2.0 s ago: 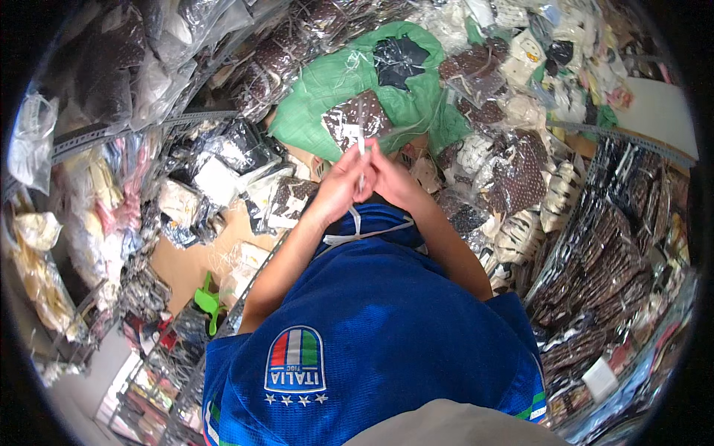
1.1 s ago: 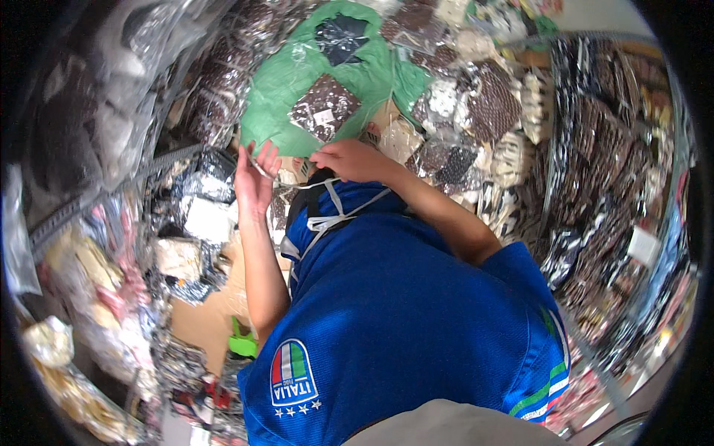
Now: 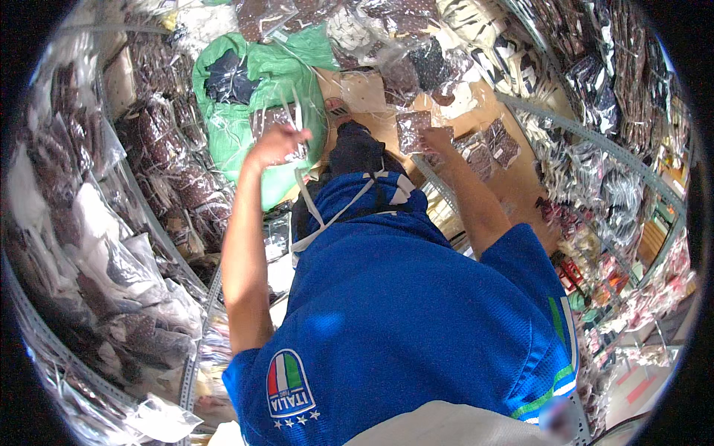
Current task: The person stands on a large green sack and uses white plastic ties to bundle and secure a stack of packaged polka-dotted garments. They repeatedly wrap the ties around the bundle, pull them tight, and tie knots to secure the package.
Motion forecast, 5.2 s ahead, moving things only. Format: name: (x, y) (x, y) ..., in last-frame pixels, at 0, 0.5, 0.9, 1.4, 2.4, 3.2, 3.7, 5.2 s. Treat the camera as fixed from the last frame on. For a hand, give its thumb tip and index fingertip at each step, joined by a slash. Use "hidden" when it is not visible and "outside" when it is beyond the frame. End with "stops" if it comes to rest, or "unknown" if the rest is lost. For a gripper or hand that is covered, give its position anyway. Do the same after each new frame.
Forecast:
white plastic tie: (297, 118) (240, 103) (272, 249) hidden hidden hidden hidden hidden
white plastic tie with tag: (303, 58) (303, 58) (303, 58) (308, 58) (395, 111) (406, 139) (420, 199) (340, 102)
left hand: (305, 136)/(298, 146) (235, 101)/(229, 94) (284, 256)/(286, 257) (281, 270)/(284, 273) (340, 40)/(334, 18) (397, 110)/(381, 105) (301, 104)/(297, 119) (232, 127)/(242, 131)
right hand: (418, 129)/(419, 135) (420, 131)/(419, 137) (379, 105)/(384, 105) (359, 88)/(362, 90) (452, 148)/(453, 146) (424, 193)/(414, 184) (420, 286)/(431, 264) (360, 102)/(350, 115)

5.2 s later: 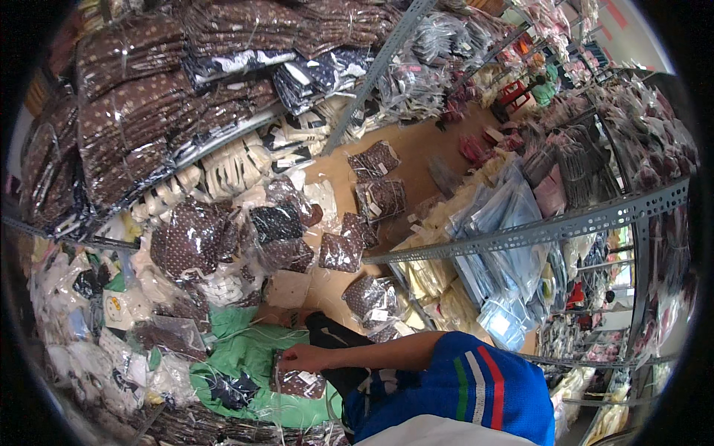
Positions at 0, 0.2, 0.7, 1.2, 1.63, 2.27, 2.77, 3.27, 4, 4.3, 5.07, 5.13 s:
white plastic tie: hidden hidden outside outside outside outside (333, 445) (326, 438) outside outside (310, 440) (313, 443)
white plastic tie with tag: (277, 366) (260, 423) outside outside (233, 434) (236, 337) stops
left hand: (269, 427)/(276, 418) outside/(284, 439) outside outside outside outside (338, 445)/outside outside/(333, 443) outside/(347, 445) outside outside outside
right hand: (278, 365)/(288, 368) (251, 398)/(260, 393) (231, 427)/(235, 428) (248, 429)/(249, 429) (267, 395)/(254, 379) outside (334, 442)/(335, 435) (328, 432)/(327, 426) (343, 443)/(340, 439) outside (314, 423)/(314, 418) (309, 420)/(307, 416)

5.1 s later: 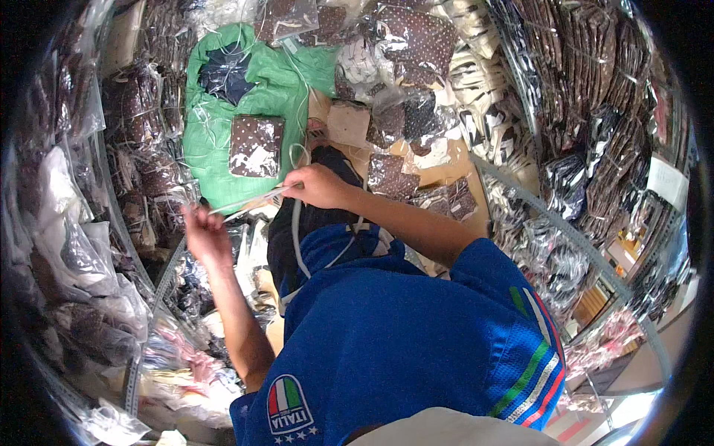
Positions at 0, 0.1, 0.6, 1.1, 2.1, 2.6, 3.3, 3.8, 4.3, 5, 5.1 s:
white plastic tie: (254, 202) (251, 206) (222, 244) (337, 164) (307, 83) (303, 104) (293, 145) (324, 128) (309, 141) (287, 161) (294, 160)
left hand: (191, 202)/(203, 204) (177, 214)/(191, 216) (153, 282)/(163, 282) (266, 273)/(278, 272) (327, 287)/(332, 290) (323, 287)/(331, 289) (273, 266)/(280, 265) (276, 262)/(283, 258) (317, 268)/(326, 262) (282, 275)/(289, 271) (278, 279)/(285, 274)
right hand: (282, 202)/(286, 199) (287, 197)/(288, 191) (279, 213)/(288, 207) (361, 166)/(368, 163) (301, 97)/(301, 100) (314, 125)/(319, 130) (333, 99)/(332, 114) (323, 103)/(327, 113) (325, 131)/(336, 128) (288, 161)/(299, 161) (294, 161)/(307, 161)

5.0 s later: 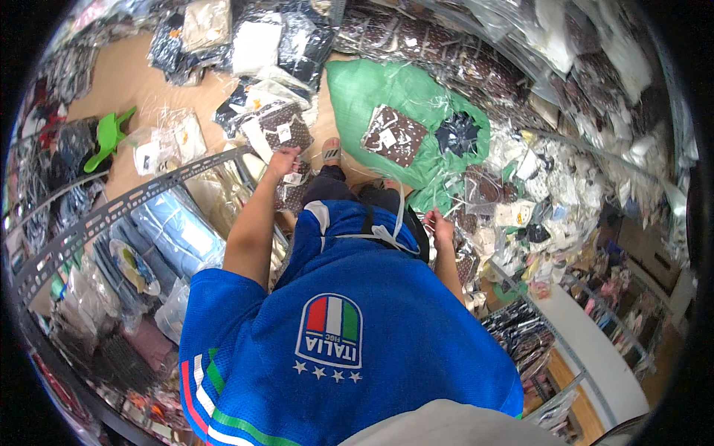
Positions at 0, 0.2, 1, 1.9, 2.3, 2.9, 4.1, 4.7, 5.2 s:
white plastic tie: (433, 206) (431, 211) (437, 238) stops
left hand: (299, 148)/(297, 155) (298, 143)/(296, 150) (339, 142)/(336, 148) (334, 148)/(328, 154) (333, 152)/(328, 158) (332, 153)/(327, 159) (338, 148)/(332, 153) (336, 151)/(331, 157) (334, 152)/(329, 158)
right hand: (435, 208)/(429, 214) (432, 212)/(426, 219) (435, 245)/(429, 248) (442, 234)/(434, 240) (442, 237)/(434, 242) (434, 241)/(429, 247) (440, 236)/(432, 239) stops

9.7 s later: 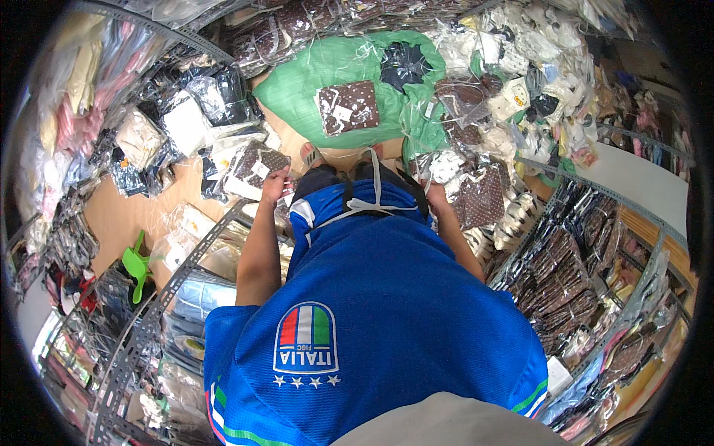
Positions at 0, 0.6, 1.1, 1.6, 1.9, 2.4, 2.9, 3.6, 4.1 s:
white plastic tie: (427, 178) (434, 184) (428, 195) (424, 190) (430, 182) (422, 179) (413, 202) (418, 191) (422, 189)
left hand: (289, 166)/(290, 174) (284, 156)/(293, 168) (298, 137)/(302, 151) (331, 123)/(324, 138) (327, 129)/(320, 143) (294, 139)/(295, 151) (262, 160)/(269, 172) (259, 163)/(265, 172) (259, 174)/(279, 182)
right hand: (422, 180)/(418, 183) (430, 180)/(425, 182) (433, 188)/(427, 191) (443, 188)/(430, 192) (455, 181)/(438, 185) (449, 175)/(432, 181) (420, 195)/(407, 202) (423, 182)/(412, 190) (429, 180)/(423, 185)

